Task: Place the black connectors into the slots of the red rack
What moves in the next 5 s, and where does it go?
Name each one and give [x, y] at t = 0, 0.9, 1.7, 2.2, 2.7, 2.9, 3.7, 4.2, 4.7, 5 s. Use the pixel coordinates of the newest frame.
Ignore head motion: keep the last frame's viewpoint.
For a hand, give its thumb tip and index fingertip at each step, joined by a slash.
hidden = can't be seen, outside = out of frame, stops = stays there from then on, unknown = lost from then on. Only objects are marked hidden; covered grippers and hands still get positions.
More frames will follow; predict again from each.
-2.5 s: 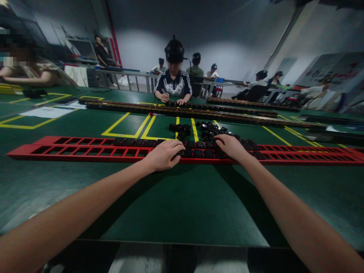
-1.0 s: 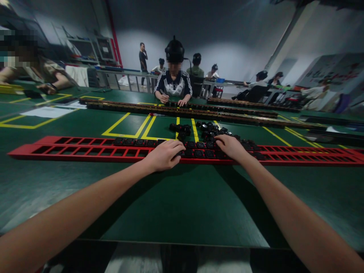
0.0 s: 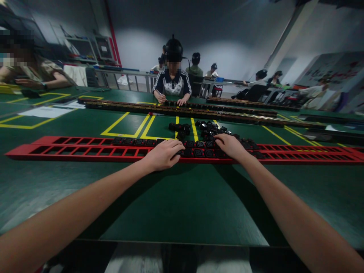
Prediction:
black connector: [179, 127] [179, 127] [179, 127] [180, 130] [168, 140] [170, 146] [169, 151] stops
left hand: [180, 155]/[185, 150] [178, 151]/[184, 151] [179, 152]/[182, 151] [176, 134]/[181, 129] [174, 142]/[174, 133] [176, 152]/[174, 144] [176, 153]/[174, 147] [173, 152]/[173, 149] stops

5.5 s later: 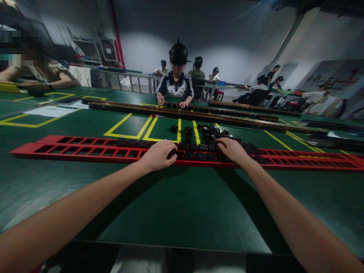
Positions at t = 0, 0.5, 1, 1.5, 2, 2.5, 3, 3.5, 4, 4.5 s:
left hand: [176, 154]/[176, 153] [175, 156]/[177, 153] [169, 159]/[179, 154] [168, 158]/[180, 153] [168, 157]/[180, 152] [170, 157]/[180, 151] [177, 162]/[183, 152] [178, 164]/[184, 149] stops

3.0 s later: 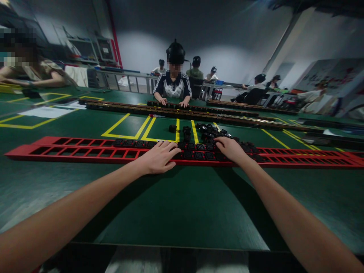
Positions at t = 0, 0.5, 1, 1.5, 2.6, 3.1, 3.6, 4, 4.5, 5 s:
black connector: [172, 128] [172, 128] [172, 128] [172, 128] [176, 131] [153, 136] [156, 140] [160, 146] [160, 149] [160, 151]
left hand: [176, 162]/[181, 152] [176, 164]/[183, 148] [176, 166]/[184, 149] [175, 165]/[184, 150] [175, 135]/[178, 130] [158, 138]/[158, 130] [161, 144]/[159, 137] [165, 148]/[156, 145] [163, 149]/[161, 150] [166, 149]/[161, 151]

